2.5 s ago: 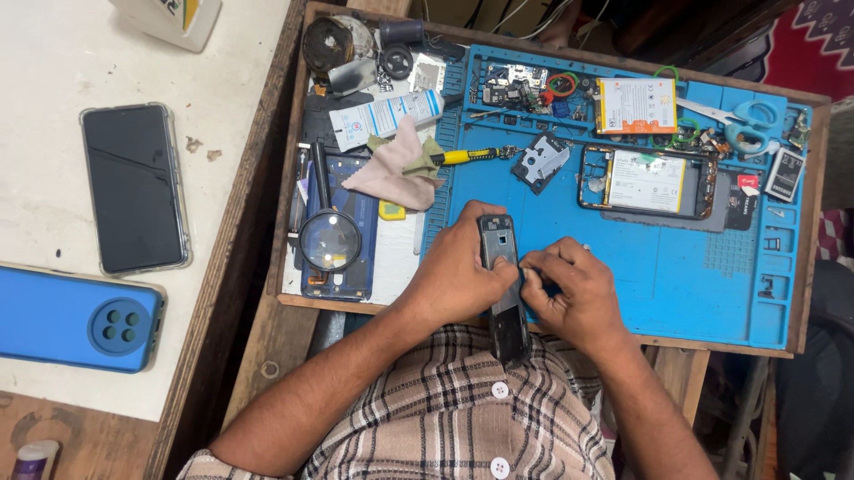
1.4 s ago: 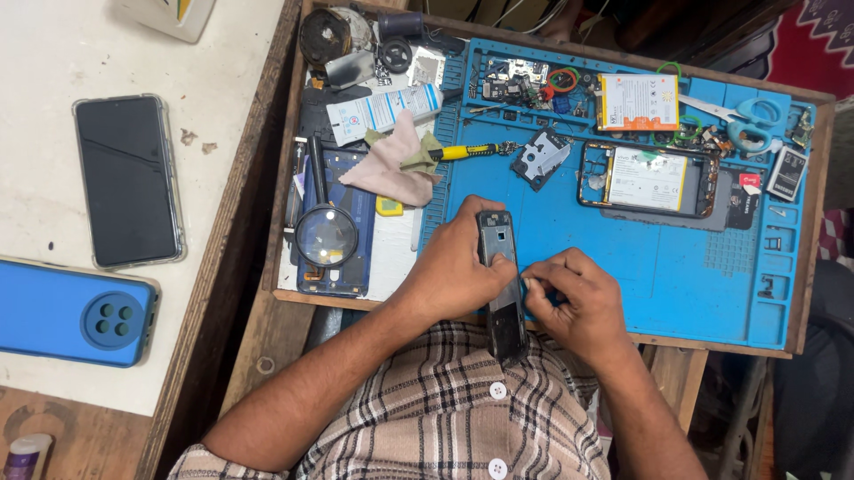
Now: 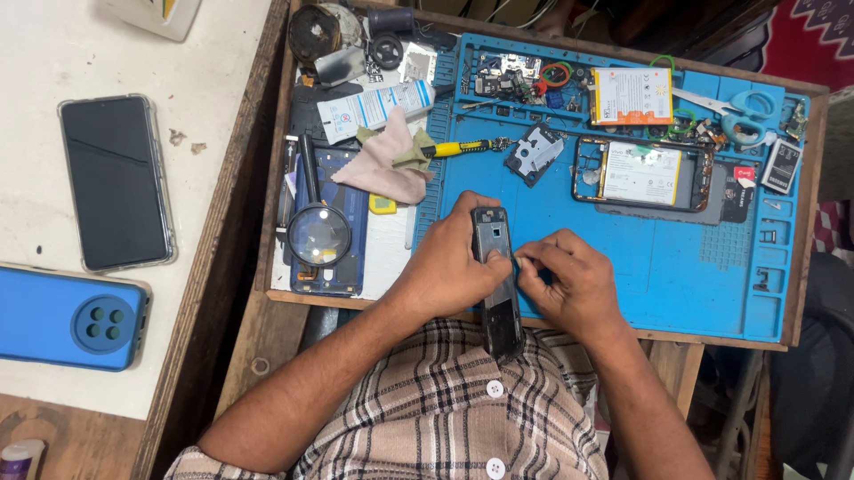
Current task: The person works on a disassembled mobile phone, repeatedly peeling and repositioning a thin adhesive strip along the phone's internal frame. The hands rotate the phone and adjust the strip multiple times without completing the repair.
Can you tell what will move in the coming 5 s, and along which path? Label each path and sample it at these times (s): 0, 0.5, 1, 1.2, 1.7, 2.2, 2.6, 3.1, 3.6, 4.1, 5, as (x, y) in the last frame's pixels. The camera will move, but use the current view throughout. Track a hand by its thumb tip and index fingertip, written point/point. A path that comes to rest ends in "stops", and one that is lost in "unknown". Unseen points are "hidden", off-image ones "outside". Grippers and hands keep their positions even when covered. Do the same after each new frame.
black and silver phone frame: (498, 281) (498, 281) (497, 284) (495, 280) (493, 265) stops
left hand: (500, 257)/(490, 209) (499, 256)/(490, 208) (501, 258)/(492, 210) (497, 254)/(489, 206) (488, 237)/(476, 183) stops
right hand: (523, 261)/(522, 248) (522, 249)/(520, 236) (526, 256)/(526, 243) (530, 266)/(528, 255) (530, 257)/(530, 245) (523, 255)/(523, 244) (523, 253)/(523, 242) (522, 252)/(523, 241) (519, 255)/(518, 242) (530, 278)/(528, 267) (534, 265)/(531, 254)

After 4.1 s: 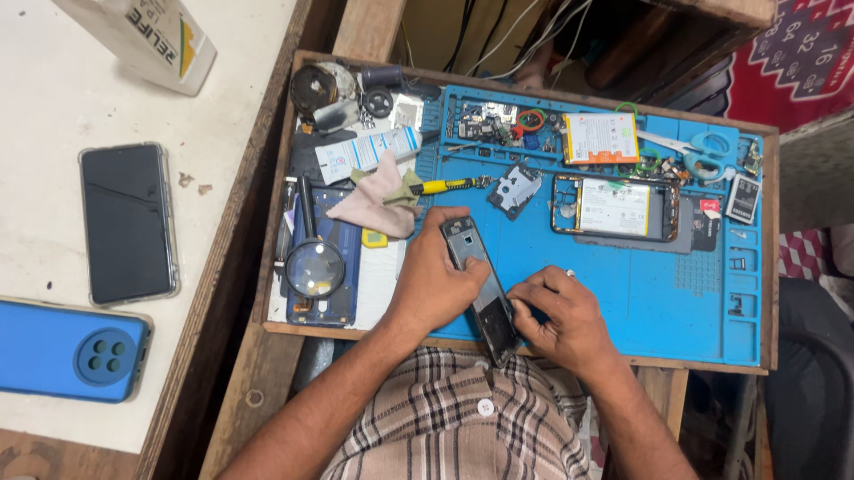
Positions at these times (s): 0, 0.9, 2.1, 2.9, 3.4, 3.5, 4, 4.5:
right hand: (515, 303)/(512, 293) (517, 291)/(514, 280) (511, 291)/(509, 281) (508, 289)/(507, 279) (502, 271)/(499, 258) (503, 273)/(500, 262) (501, 280)/(501, 270) (514, 294)/(510, 284)

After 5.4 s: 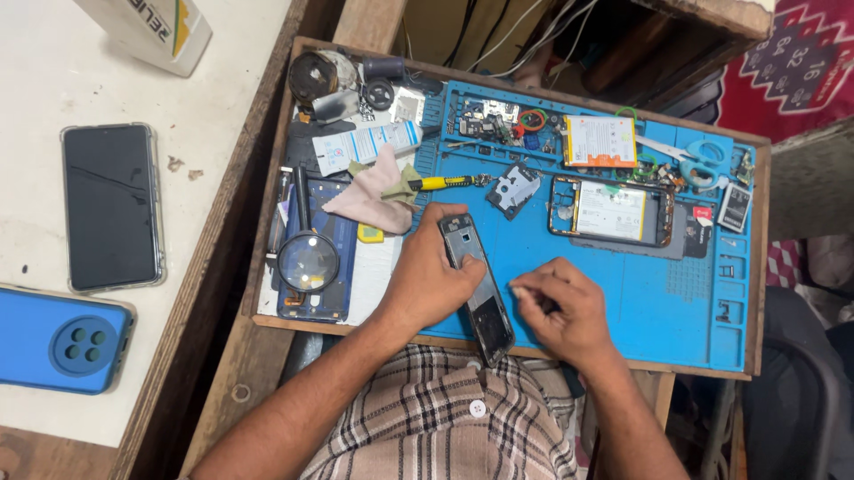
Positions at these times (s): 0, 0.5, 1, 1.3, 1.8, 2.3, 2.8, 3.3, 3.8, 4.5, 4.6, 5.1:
black and silver phone frame: (475, 285) (477, 287) (477, 287) (477, 288) (478, 288) (523, 254) (547, 317) (515, 289) (521, 296) (520, 302) stops
left hand: (474, 257)/(462, 214) (475, 259)/(463, 214) (475, 258)/(463, 213) (475, 258)/(464, 214) (474, 262)/(466, 216) (513, 247)/(477, 178) (546, 220)/(588, 264) (517, 231)/(563, 273) (514, 245)/(549, 270) (518, 251)/(550, 277) (517, 254)/(551, 281) (521, 250)/(564, 274)
right hand: (519, 295)/(515, 286) (514, 306)/(511, 296) (512, 302)/(510, 293) (505, 290)/(504, 281) (531, 278)/(529, 267) (611, 271)/(605, 262) (619, 262)/(614, 258) (580, 275)/(584, 258) (531, 301)/(534, 292) (499, 305)/(511, 301) (532, 282)/(544, 280) (587, 253)/(596, 251)

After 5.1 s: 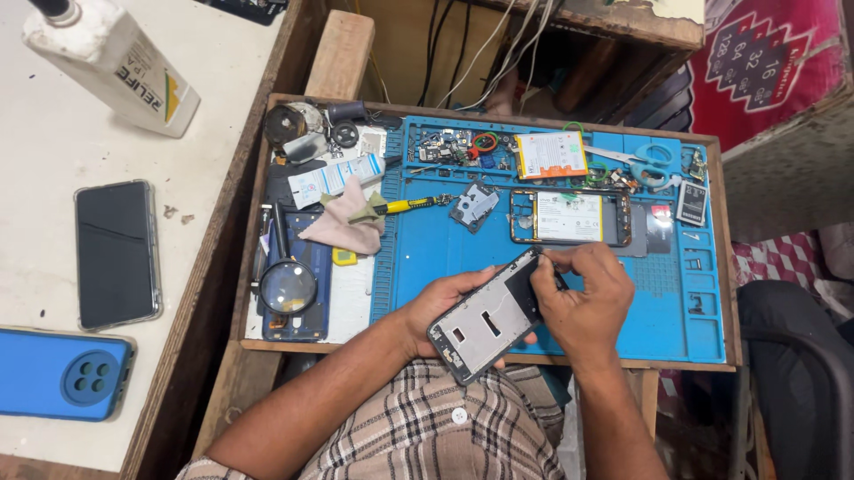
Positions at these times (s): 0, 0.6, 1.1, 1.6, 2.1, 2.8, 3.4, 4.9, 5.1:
left hand: (487, 263)/(532, 282) (487, 265)/(520, 291) (484, 275)/(514, 302) (481, 283)/(515, 305) (483, 280)/(519, 306) (483, 281)/(516, 303) (477, 281)/(522, 303) stops
right hand: (545, 259)/(552, 257) (507, 280)/(516, 279) (508, 284)/(518, 282) (513, 281)/(524, 283) (518, 278)/(528, 281) (508, 290)/(517, 290) (519, 275)/(528, 276) stops

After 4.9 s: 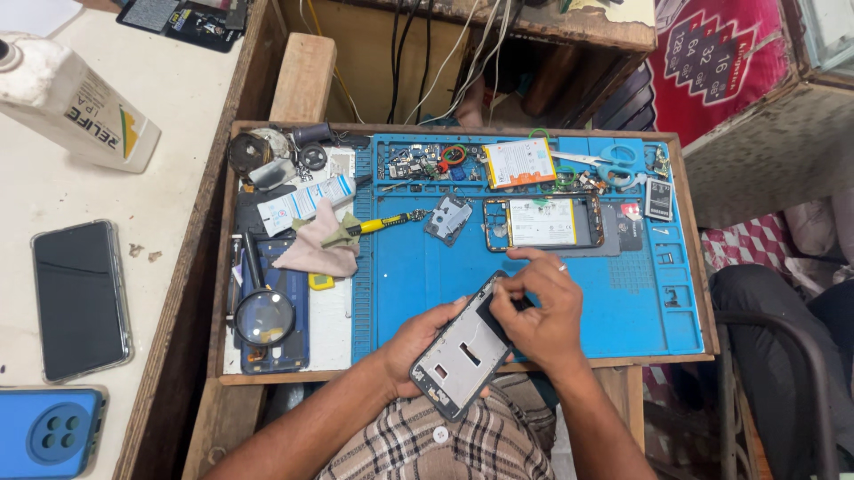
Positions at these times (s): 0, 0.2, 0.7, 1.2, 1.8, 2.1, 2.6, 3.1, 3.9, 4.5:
black and silver phone frame: (468, 345) (469, 345) (469, 347) (470, 345) (471, 343) (469, 340) (468, 338) (474, 330) (469, 324) (471, 334)
right hand: (497, 288)/(504, 290) (496, 285)/(503, 290) (503, 276)/(510, 279) (503, 278)/(508, 279) (503, 275)/(509, 277) (479, 304)/(488, 304) (471, 314)/(478, 315) (436, 355)/(441, 355) (412, 374)/(414, 360) (412, 381)/(409, 373)

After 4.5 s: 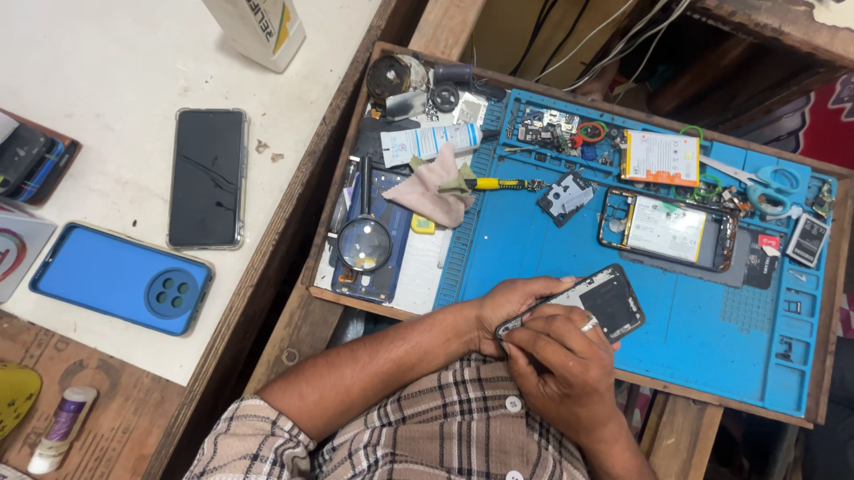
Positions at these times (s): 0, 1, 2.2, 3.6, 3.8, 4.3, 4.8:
black and silver phone frame: (570, 317) (572, 322) (540, 234) (507, 292) (506, 293) (509, 293) (514, 297)
left hand: (572, 276)/(600, 319) (569, 286)/(597, 307) (544, 271)/(524, 158) (524, 338)/(513, 243) (526, 340)/(514, 247) (529, 339)/(520, 244) (535, 344)/(528, 257)
right hand: (509, 343)/(511, 334) (515, 337)/(520, 326) (635, 325)/(637, 312) (562, 274)/(563, 264) stops

